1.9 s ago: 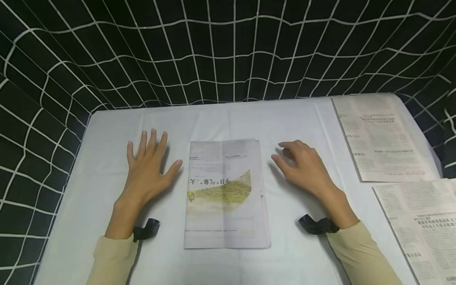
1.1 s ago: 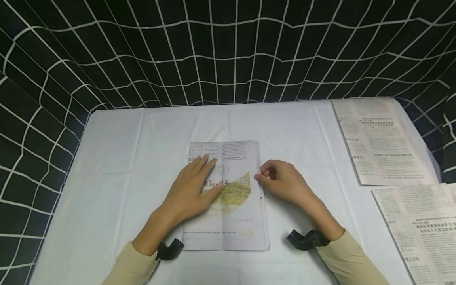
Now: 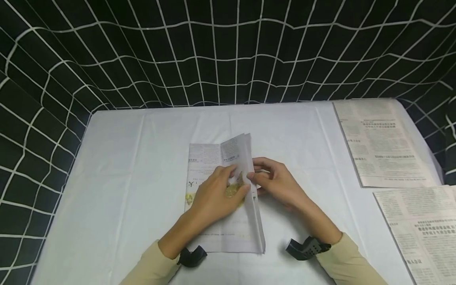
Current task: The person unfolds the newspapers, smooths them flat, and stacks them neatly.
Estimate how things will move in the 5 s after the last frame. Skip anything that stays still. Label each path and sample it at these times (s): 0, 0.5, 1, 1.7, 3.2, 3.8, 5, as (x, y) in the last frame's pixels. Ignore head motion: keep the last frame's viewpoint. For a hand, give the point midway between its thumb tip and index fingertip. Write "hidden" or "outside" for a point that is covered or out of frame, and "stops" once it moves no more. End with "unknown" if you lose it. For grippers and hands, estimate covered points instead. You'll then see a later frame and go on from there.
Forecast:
newspaper with yellow-green photo: (232, 194) (229, 199) (233, 201) (232, 208) (247, 230) stops
left hand: (250, 172) (248, 174) (244, 176) (210, 181) (185, 203) (181, 203) (183, 206)
right hand: (255, 167) (249, 172) (248, 173) (275, 179) (323, 199) (325, 197) (322, 204)

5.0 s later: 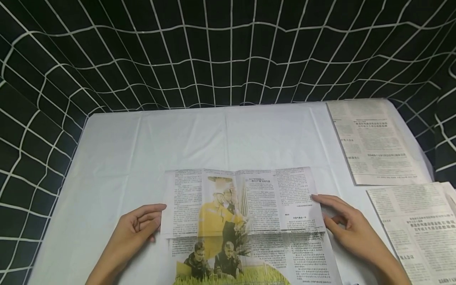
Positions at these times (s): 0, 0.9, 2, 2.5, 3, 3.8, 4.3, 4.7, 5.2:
newspaper with yellow-green photo: (244, 230) (242, 228) (241, 179) (242, 177) (244, 183) (243, 185) (244, 188) (241, 180) (234, 182)
left hand: (180, 207) (183, 203) (178, 157) (183, 154) (188, 157) (189, 170) (237, 179) (270, 187) (288, 190)
right hand: (317, 202) (316, 198) (318, 160) (316, 150) (311, 156) (310, 165) (310, 181) (302, 179) (288, 183)

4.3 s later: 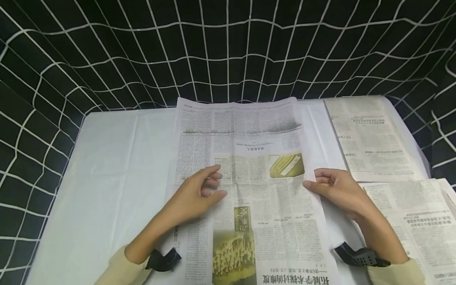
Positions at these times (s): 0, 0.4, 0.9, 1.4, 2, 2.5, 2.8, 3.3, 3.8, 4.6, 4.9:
newspaper with yellow-green photo: (242, 186) (239, 178) (232, 180) (224, 183) (225, 183) (221, 186) (223, 186) (229, 179) (247, 192) (232, 191) (226, 191)
left hand: (235, 177) (268, 185) (286, 188) (285, 193) (279, 188) (279, 187) (276, 188) (262, 196) (228, 190) (174, 194) (163, 193)
right hand: (307, 179) (299, 177) (285, 181) (276, 184) (277, 184) (273, 184) (273, 184) (283, 186) (301, 187) (311, 184) (312, 183)

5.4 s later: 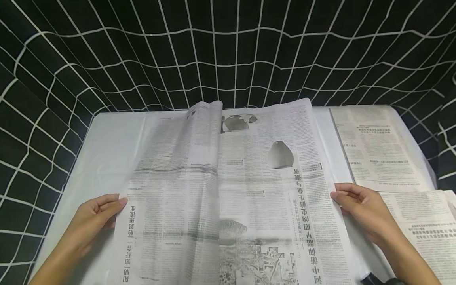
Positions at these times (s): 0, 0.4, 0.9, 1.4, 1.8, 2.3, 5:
newspaper with yellow-green photo: (224, 194) (228, 194) (221, 193) (216, 194) (215, 195) (212, 195) (207, 195)
left hand: (148, 194) (133, 192) (114, 192) (94, 195) (89, 199) (89, 199) (191, 176)
right hand: (330, 187) (344, 187) (351, 186) (359, 185) stops

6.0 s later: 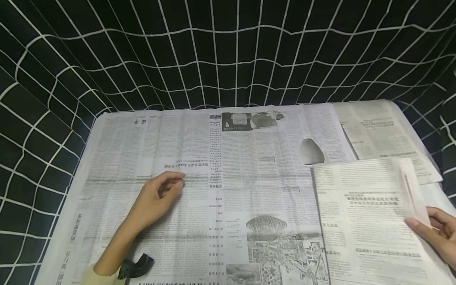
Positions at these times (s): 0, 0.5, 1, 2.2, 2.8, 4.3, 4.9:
newspaper with red masthead: (348, 228) (332, 228) (305, 225) (265, 218) (248, 224) (257, 225) (262, 227)
left hand: (198, 178) (205, 184) (218, 189) (262, 204) (268, 214) (265, 218) (234, 218)

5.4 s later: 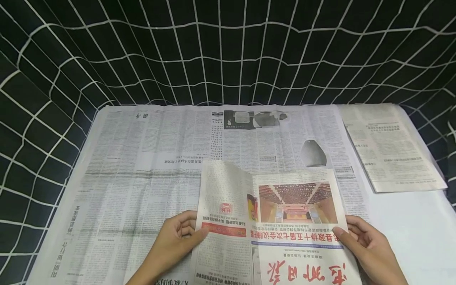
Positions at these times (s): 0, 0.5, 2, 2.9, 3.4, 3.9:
newspaper with red masthead: (269, 228) (280, 229) (283, 233) (285, 234) (293, 235) (296, 229)
left hand: (221, 217) (221, 220) (214, 213) (219, 219) (218, 217) (225, 201)
right hand: (332, 214) (348, 219) (360, 221) (355, 221) (360, 217) (382, 193)

